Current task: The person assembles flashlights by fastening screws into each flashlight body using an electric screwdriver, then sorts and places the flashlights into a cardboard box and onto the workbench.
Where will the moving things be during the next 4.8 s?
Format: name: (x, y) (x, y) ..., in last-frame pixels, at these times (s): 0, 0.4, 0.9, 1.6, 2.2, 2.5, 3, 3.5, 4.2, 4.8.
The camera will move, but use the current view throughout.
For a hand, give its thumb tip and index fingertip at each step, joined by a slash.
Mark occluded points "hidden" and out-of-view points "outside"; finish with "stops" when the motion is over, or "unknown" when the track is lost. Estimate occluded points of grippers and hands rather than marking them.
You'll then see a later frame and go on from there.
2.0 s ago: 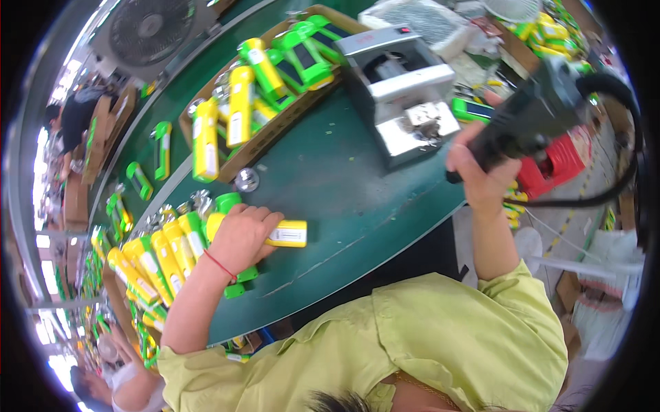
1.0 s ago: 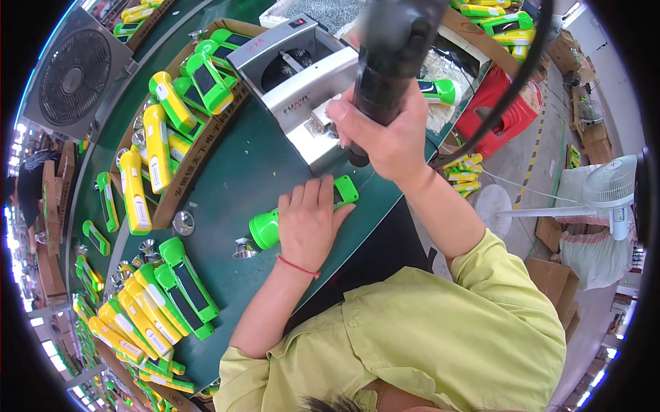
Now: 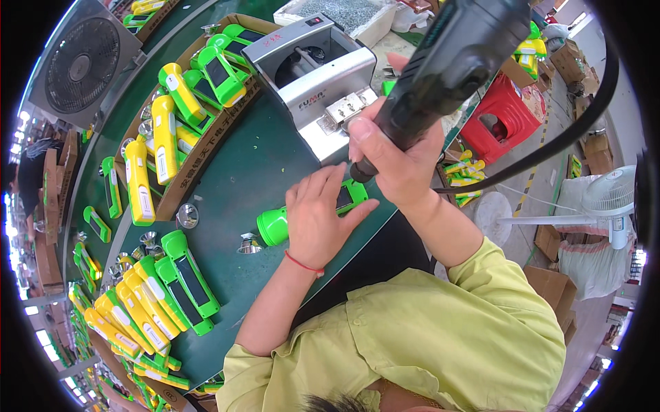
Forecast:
green and yellow solar flashlight: (312, 210) (313, 211) (312, 212) (313, 211) (314, 210) (317, 207) (322, 199) (323, 197) (324, 194) (354, 180)
left hand: (362, 199)/(345, 174) (361, 193)/(355, 187) (356, 196)/(347, 193) (358, 208)/(338, 183) (360, 208)/(340, 184) (357, 199)/(343, 179) (303, 233)/(286, 201) unknown

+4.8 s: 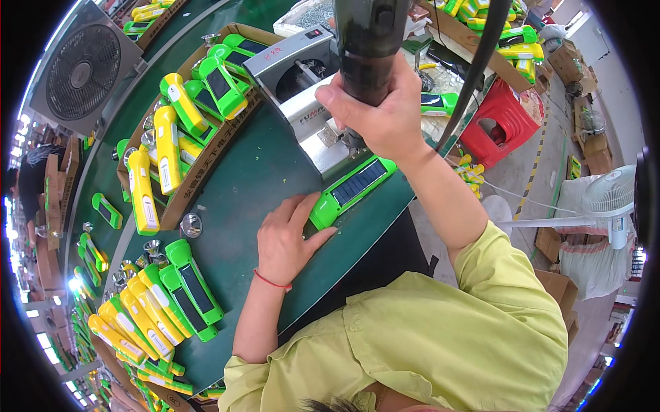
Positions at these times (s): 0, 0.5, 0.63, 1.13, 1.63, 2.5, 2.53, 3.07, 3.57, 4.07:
green and yellow solar flashlight: (353, 190) (360, 183) (361, 182) (366, 185) (363, 186) (365, 181) (363, 180) (371, 180) (187, 126) (197, 97)
left hand: (329, 230)/(315, 195) (343, 223)/(325, 194) (343, 223)/(325, 194) (343, 220)/(328, 192) (341, 219)/(327, 192) (347, 218)/(332, 190) (346, 218)/(331, 189) (359, 213)/(351, 181) (150, 123)/(166, 97) (145, 151)/(133, 161)

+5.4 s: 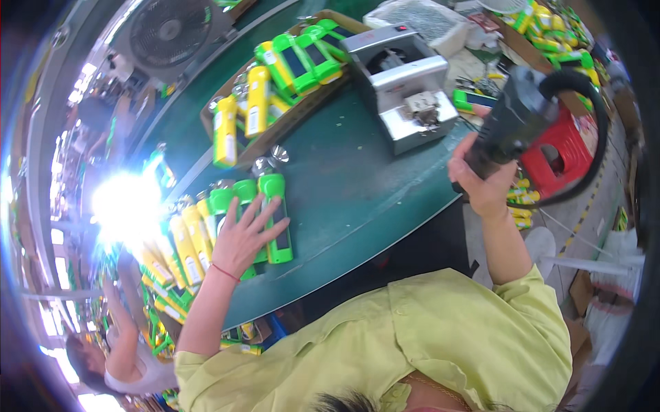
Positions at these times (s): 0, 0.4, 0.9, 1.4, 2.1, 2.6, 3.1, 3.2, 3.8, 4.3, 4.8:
black corded electric screwdriver: (507, 126) (497, 50) (442, 49) (440, 79) (445, 93) (484, 53) (463, 74) (457, 77) (432, 81) (516, 57) (475, 65)
green and yellow solar flashlight: (275, 218) (332, 202) (370, 195) (378, 194) (378, 193) (393, 182) (415, 179) (418, 177) (424, 174) (403, 170) (404, 171)
left hand: (257, 229)/(274, 212) (338, 217)/(348, 184) (403, 204)/(393, 170) (416, 198)/(401, 168) (418, 196)/(403, 170) (415, 194)/(406, 158) (401, 202)/(387, 170) (405, 201)/(389, 170) (408, 201)/(391, 167) (378, 196)/(370, 165) (378, 197)/(374, 165)
right hand: (449, 163)/(465, 126) (444, 70)/(469, 46) (406, 76)/(418, 47) (402, 120)/(423, 99) (399, 137)/(423, 95) (428, 70)/(455, 46) (407, 105)/(424, 68) (399, 111)/(419, 73) (381, 124)/(402, 108) (453, 69)/(482, 46) (427, 86)/(445, 58)

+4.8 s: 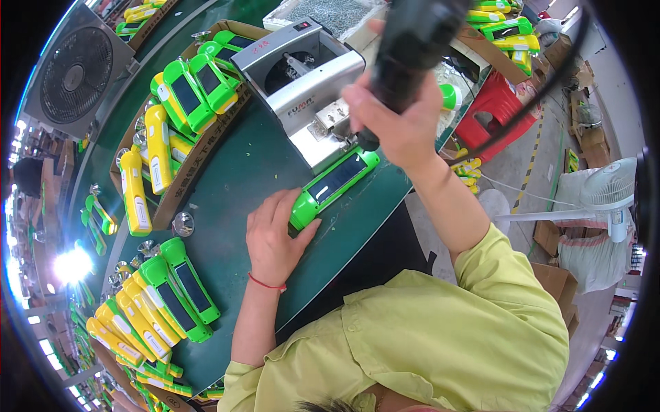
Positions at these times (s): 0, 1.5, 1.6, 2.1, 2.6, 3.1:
black corded electric screwdriver: (407, 57) (494, 102) (493, 102) (500, 108) (475, 90) (437, 96)
left hand: (311, 224)/(298, 192) (357, 204)/(354, 194) (357, 204)/(356, 194) (365, 201)/(362, 196) (319, 223)/(301, 198) (305, 227)/(291, 203)
right hand: (343, 96)/(365, 53) (378, 162)/(401, 140) (381, 144)/(419, 64) (392, 153)/(433, 71) (385, 119)/(416, 94) (365, 129)/(397, 86)

